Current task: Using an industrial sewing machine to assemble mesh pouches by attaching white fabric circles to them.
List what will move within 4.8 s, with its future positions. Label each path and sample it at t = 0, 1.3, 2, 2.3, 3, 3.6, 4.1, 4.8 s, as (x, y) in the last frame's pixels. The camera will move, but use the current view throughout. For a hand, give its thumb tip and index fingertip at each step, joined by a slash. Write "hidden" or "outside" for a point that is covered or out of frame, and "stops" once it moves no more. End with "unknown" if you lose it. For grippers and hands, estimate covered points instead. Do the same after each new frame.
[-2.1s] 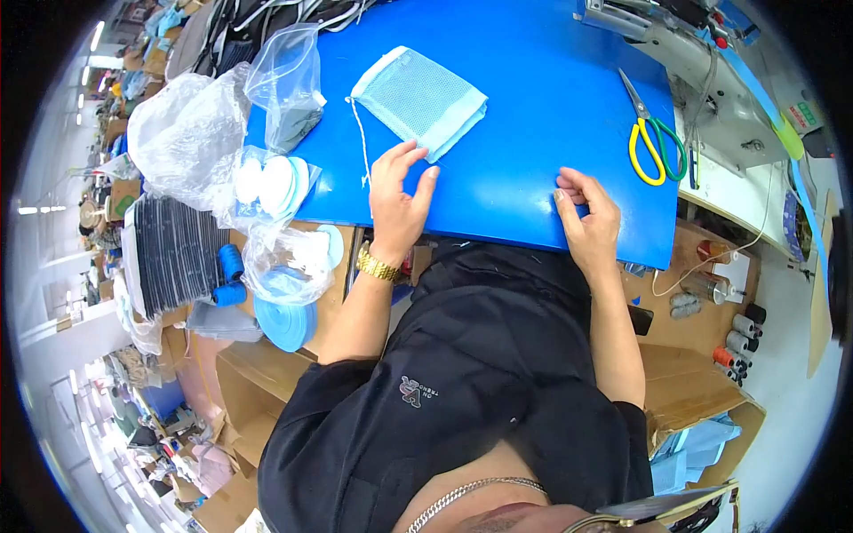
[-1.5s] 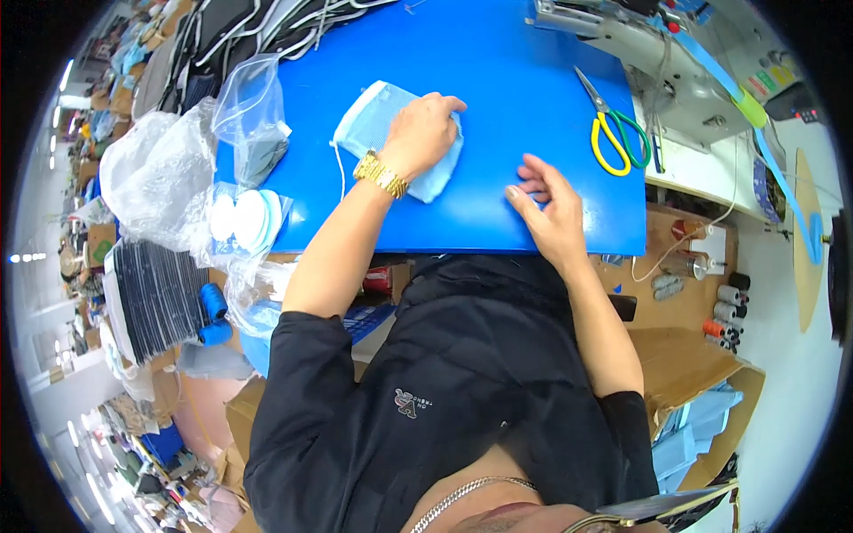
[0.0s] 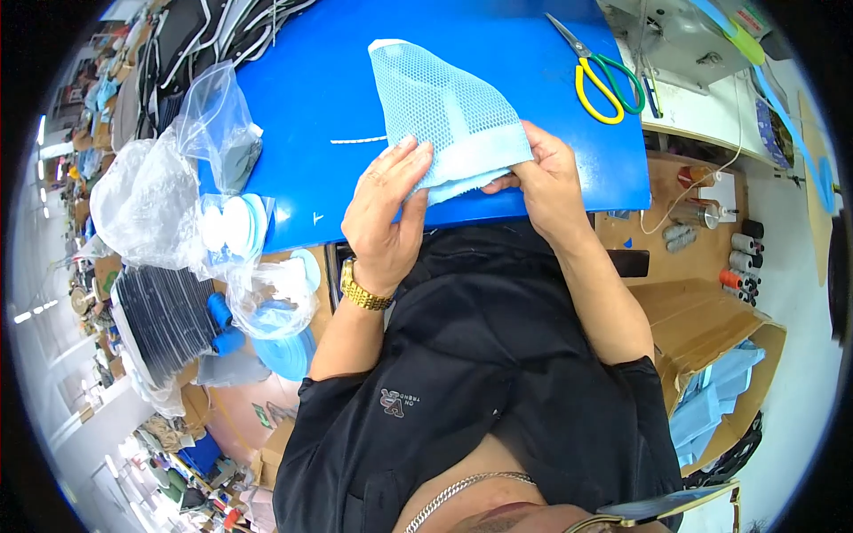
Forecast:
light blue mesh drawstring pouch: (446, 123) (421, 144) (429, 157) (429, 158) (432, 158) (443, 166) (410, 125) (481, 140)
scissors with yellow and green handles: (593, 69) (573, 91) (529, 166) (530, 166) (531, 172) (596, 84) stops
left hand: (422, 180)/(430, 155) (426, 115)/(423, 106) (430, 132)/(429, 122) (431, 132)/(430, 120) (435, 134)/(434, 124) (468, 156)/(472, 131) (402, 185)/(404, 144) (445, 163)/(447, 159)
right hand: (498, 141)/(481, 125) (581, 121)/(573, 78) (516, 208)/(523, 143) (518, 207)/(521, 142) (522, 208)/(525, 151) (568, 130)/(559, 63) (484, 138)/(451, 97) (498, 183)/(494, 163)

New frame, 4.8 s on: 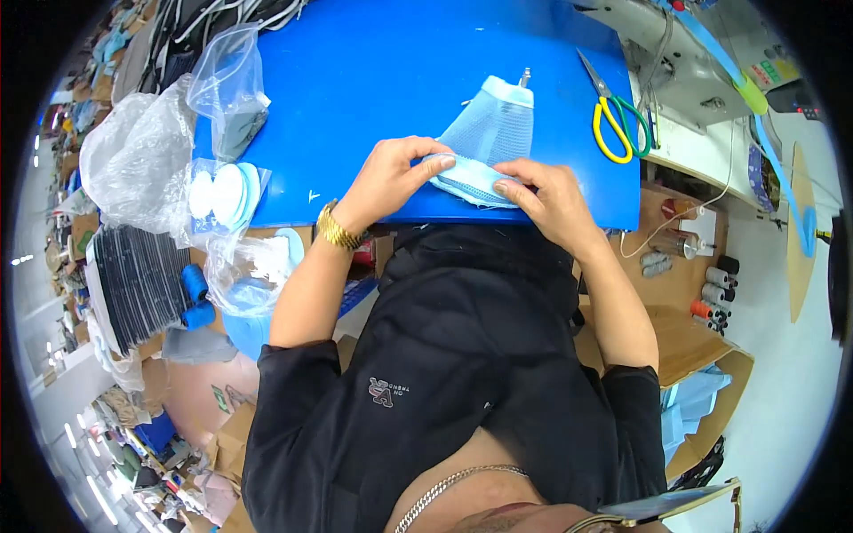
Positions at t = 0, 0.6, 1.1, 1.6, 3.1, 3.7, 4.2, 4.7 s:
light blue mesh drawstring pouch: (488, 144) (486, 126) (489, 127) (486, 131) (489, 133) (489, 132) (483, 128) (480, 129)
white fabric circle: (229, 192) (229, 192) (229, 192) (229, 192) (231, 189) (279, 161) (405, 149) (407, 159)
left hand: (448, 161)/(449, 158) (443, 146)/(442, 131) (218, 199)/(212, 199) (228, 185)/(221, 190) (217, 179)/(215, 182) (276, 157)/(273, 145) (390, 125)/(396, 128) (383, 139)/(377, 108)
right hand: (498, 187)/(496, 168) (509, 160)/(509, 155) (508, 160)/(508, 159) (507, 165)/(508, 161) (508, 166)/(510, 162) (509, 167)/(508, 163) (495, 168)/(496, 161) (493, 169)/(495, 162)

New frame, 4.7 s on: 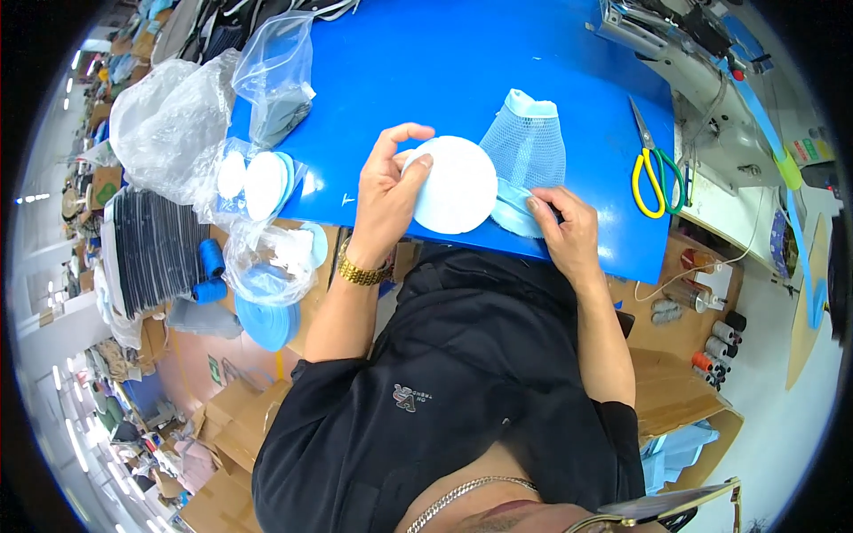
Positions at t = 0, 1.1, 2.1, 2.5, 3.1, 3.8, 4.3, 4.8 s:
light blue mesh drawstring pouch: (525, 160) (522, 154) (525, 150) (521, 150) (513, 147) (516, 144) (535, 214) (497, 224)
white fabric circle: (453, 184) (475, 201) (496, 219) (501, 224) (498, 224) (494, 224) (483, 232) (442, 184)
left hand: (430, 156)/(429, 123) (465, 179)/(465, 166) (492, 201)/(487, 168) (506, 200)/(506, 187) (499, 193)/(499, 186) (496, 193)/(494, 181) (501, 187)/(498, 172) (436, 129)/(439, 120)
right hand: (531, 203)/(534, 195) (529, 202)/(531, 194) (518, 207)/(524, 207) (524, 206)/(532, 206) (525, 205)/(533, 202) (524, 207)/(529, 187) (516, 211)/(528, 209) (473, 168)/(479, 160)

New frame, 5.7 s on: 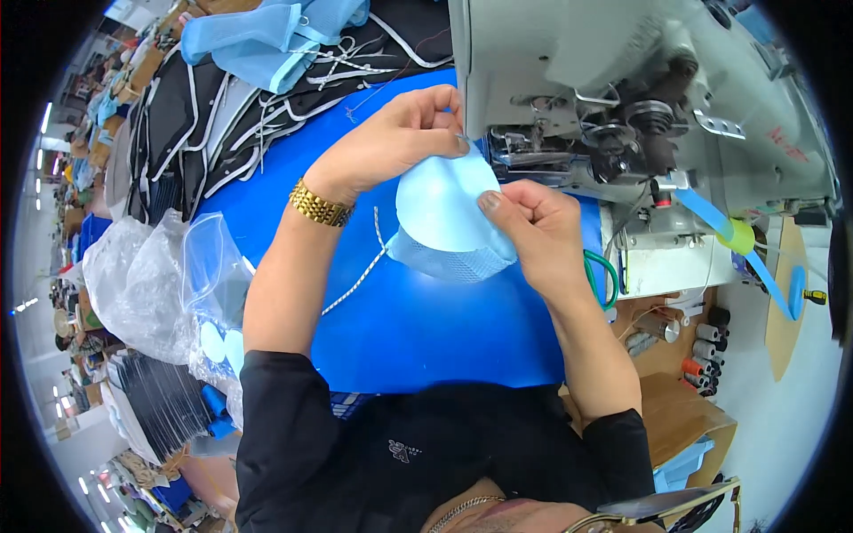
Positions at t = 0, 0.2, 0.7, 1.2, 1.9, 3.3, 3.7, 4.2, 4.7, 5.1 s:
light blue mesh drawstring pouch: (450, 256) (453, 252) (450, 235) (441, 229) (438, 214) (496, 141) (498, 132) (498, 133) (500, 132) (491, 144)
white fabric circle: (446, 200) (453, 194) (458, 178) (448, 174) (455, 166) (526, 73) (527, 65) (528, 66) (529, 66) (516, 74)
left hand: (467, 149)/(477, 132) (471, 143)/(482, 123) (480, 124)/(493, 104) (457, 120)/(469, 104) (470, 120)/(483, 96) (286, 399)/(277, 393) (280, 399)/(275, 391) (279, 397)/(274, 391) (268, 402)/(266, 396) (270, 400)/(268, 392)
right hand: (481, 201)/(477, 205) (489, 194)/(484, 196) (492, 181)/(487, 189) (484, 175)/(482, 188) (483, 168)/(482, 185) (561, 113)/(553, 113) (563, 110)/(558, 109) (563, 109)/(556, 107) (563, 111)/(559, 107) (574, 119)/(564, 120)

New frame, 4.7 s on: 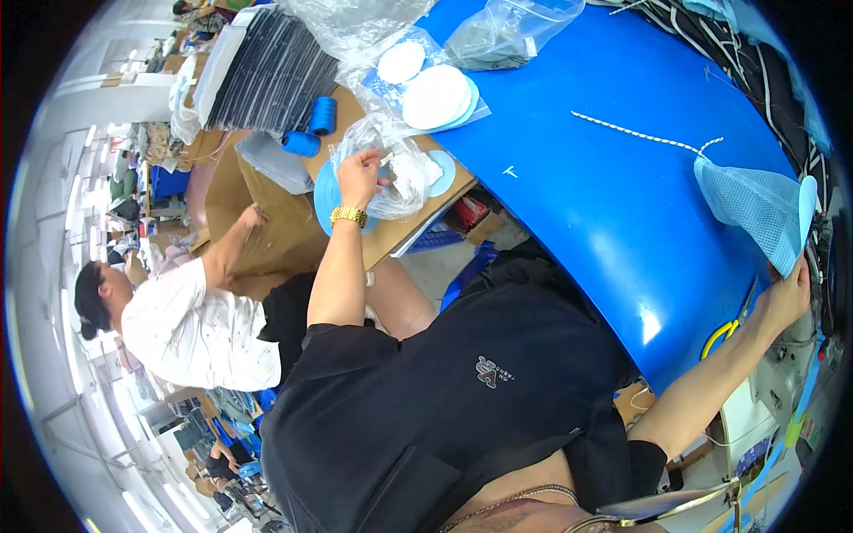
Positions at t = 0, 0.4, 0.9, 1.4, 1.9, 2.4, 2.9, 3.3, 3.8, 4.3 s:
white fabric circle: (806, 208) (804, 204) (795, 197) (795, 197) (795, 197) (795, 197) (780, 220) (778, 217) hidden hidden
small white label: (384, 161) (410, 155) (640, 255) (668, 237) (678, 260) (736, 237) (783, 216) (778, 219) (775, 226) (775, 226)
left hand: (378, 160)/(379, 155) (405, 158)/(406, 150) (636, 234)/(641, 224) (664, 256)/(677, 238) (678, 263)/(674, 260) (784, 259)/(788, 248) (784, 210)/(774, 201) (780, 212)/(770, 201) (779, 218)/(770, 214) (778, 219)/(768, 215)
right hand: (795, 250)/(792, 245) (800, 265)/(793, 256) (645, 265)/(654, 245) (669, 263)/(666, 245) (689, 269)/(693, 265) (773, 272)/(761, 259) (774, 220)/(754, 221) (770, 222)/(754, 224) stops

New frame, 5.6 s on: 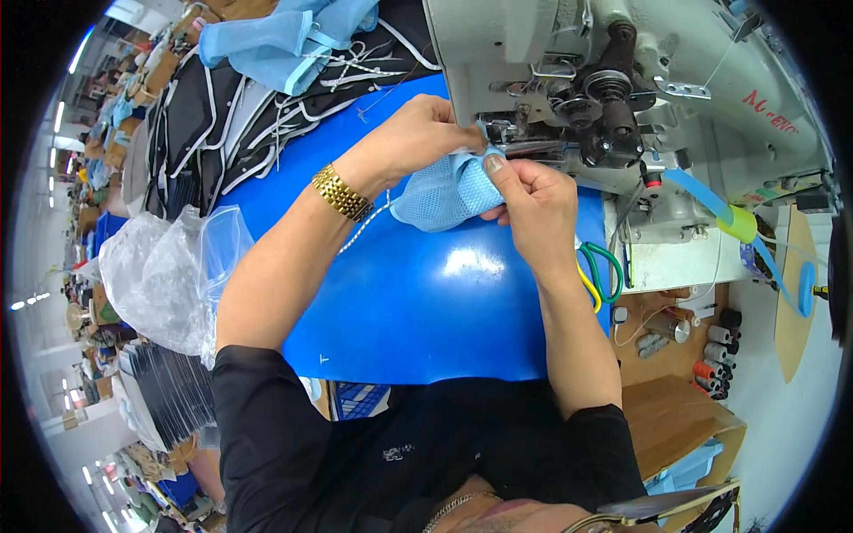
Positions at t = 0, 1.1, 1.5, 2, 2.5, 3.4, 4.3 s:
light blue mesh drawstring pouch: (444, 193) (453, 193) (474, 195) (478, 200) (478, 196) (475, 186) (464, 185)
white fabric circle: hidden (448, 144) (422, 118) (429, 113) stops
left hand: (484, 140)/(482, 144) (501, 278)/(522, 262) (452, 186)/(479, 148) (462, 179)/(486, 153) (462, 175)/(484, 153) (455, 174)/(481, 159) (453, 164)/(480, 153)
right hand: (491, 158)/(484, 179) (477, 213)/(485, 205) (469, 213)/(468, 200) (482, 195)/(478, 185) (488, 188)/(484, 184) (487, 186)/(495, 196) (492, 176)/(500, 188)

